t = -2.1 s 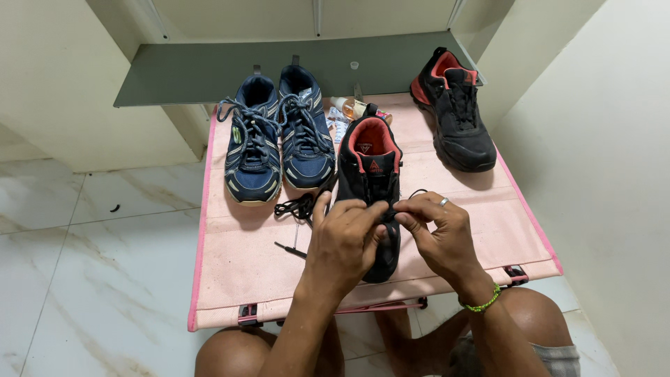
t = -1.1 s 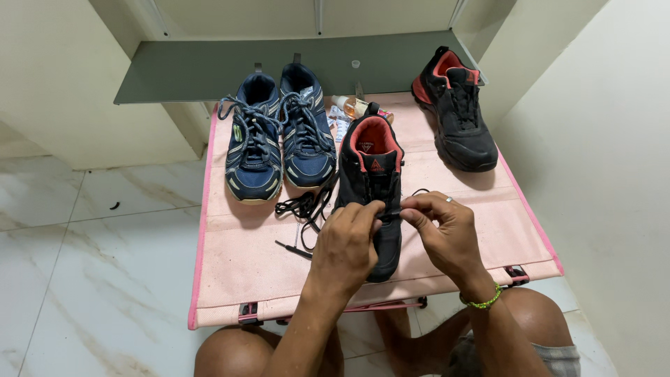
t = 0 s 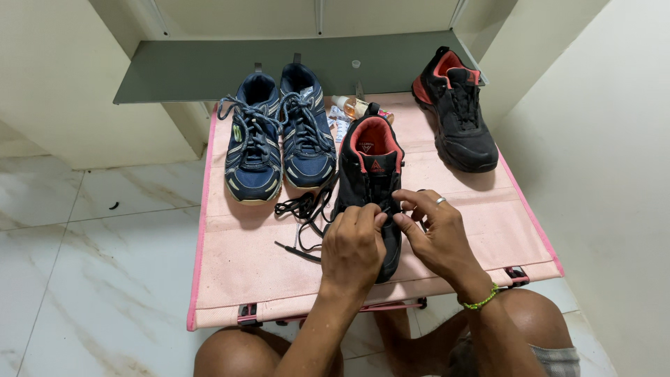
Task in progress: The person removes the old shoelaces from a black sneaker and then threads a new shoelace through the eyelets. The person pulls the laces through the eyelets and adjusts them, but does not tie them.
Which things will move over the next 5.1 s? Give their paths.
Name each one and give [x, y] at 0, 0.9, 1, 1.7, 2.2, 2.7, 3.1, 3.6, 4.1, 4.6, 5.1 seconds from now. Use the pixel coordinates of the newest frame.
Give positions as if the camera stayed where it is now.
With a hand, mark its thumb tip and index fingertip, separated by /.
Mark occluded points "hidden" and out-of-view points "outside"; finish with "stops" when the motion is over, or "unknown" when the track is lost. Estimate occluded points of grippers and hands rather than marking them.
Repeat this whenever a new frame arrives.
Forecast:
left hand: [385, 212]/[377, 215] [384, 215]/[377, 223] [385, 214]/[377, 223] [386, 213]/[381, 218] [383, 220]/[385, 212] [389, 219]/[387, 210] [389, 220]/[388, 210] [391, 224]/[387, 206] [371, 230]/[366, 222] [374, 224]/[364, 220] [370, 221]/[364, 216]
right hand: [397, 213]/[393, 196] [397, 213]/[392, 202] [397, 213]/[392, 201] [397, 213]/[391, 200] [398, 204]/[393, 193] [413, 198]/[408, 200] [394, 199]/[402, 193] [413, 190]/[405, 192] [396, 196]/[398, 201] [406, 190]/[404, 200] [420, 185]/[414, 198]

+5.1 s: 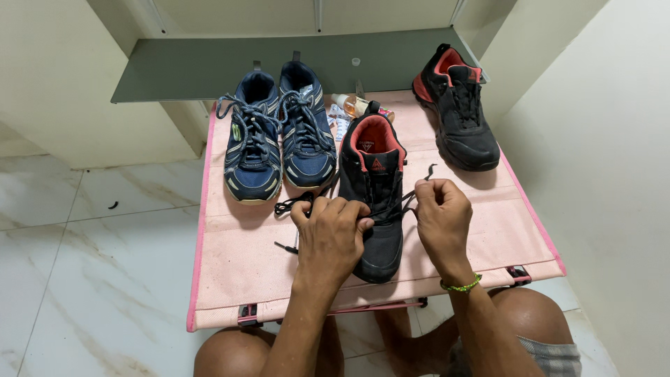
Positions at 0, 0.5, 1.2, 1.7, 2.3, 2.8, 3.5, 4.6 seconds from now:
left hand: [371, 220]/[365, 215] [370, 216]/[366, 213] [366, 219]/[359, 217] [390, 232]/[366, 224] [383, 216]/[375, 215] [377, 212]/[368, 207] [359, 213]/[351, 217] [374, 214]/[368, 211]
right hand: [421, 184]/[415, 196] [401, 186]/[405, 201] [419, 185]/[416, 196] [403, 193]/[402, 203] [397, 192]/[400, 204] [399, 189]/[403, 204] [418, 186]/[415, 198] [416, 185]/[412, 198]

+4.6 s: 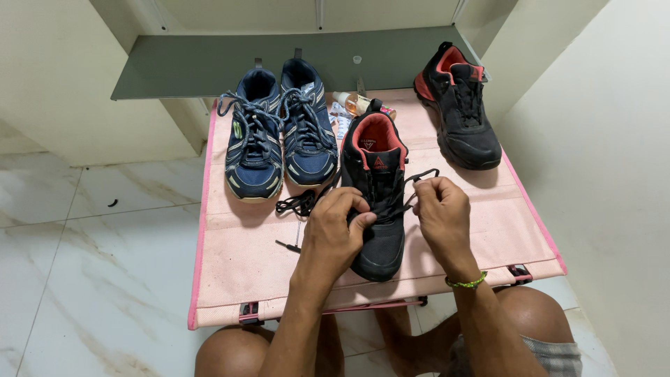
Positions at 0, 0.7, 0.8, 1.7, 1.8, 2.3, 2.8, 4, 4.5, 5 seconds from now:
left hand: [376, 211]/[369, 209] [371, 216]/[375, 208] [371, 216]/[373, 214] [381, 211]/[387, 208] [387, 212]/[388, 207] [378, 203]/[384, 209] [384, 201]/[378, 209] [379, 225]/[380, 212] [375, 217]/[374, 220] [374, 216]/[373, 220]
right hand: [418, 183]/[413, 195] [421, 178]/[416, 189] [397, 190]/[398, 196] [397, 198]/[395, 200] [399, 200]/[390, 197] [403, 203]/[393, 202] [399, 196]/[394, 200] [403, 195]/[403, 195] [401, 215]/[400, 207] [404, 213]/[403, 208]

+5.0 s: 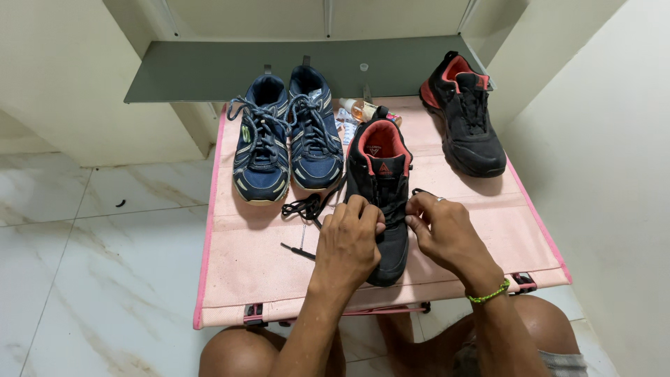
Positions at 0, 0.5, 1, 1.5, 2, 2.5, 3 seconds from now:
left hand: [380, 221]/[379, 225] [383, 221]/[388, 213] [368, 220]/[382, 214] [386, 217]/[388, 208] [397, 225]/[398, 200] [378, 215]/[372, 210] [365, 213]/[366, 197]
right hand: [409, 219]/[408, 214] [403, 212]/[396, 196] [415, 221]/[409, 216] [412, 218]/[410, 211] [394, 220]/[392, 209] [406, 210]/[403, 199] [411, 208]/[408, 203]

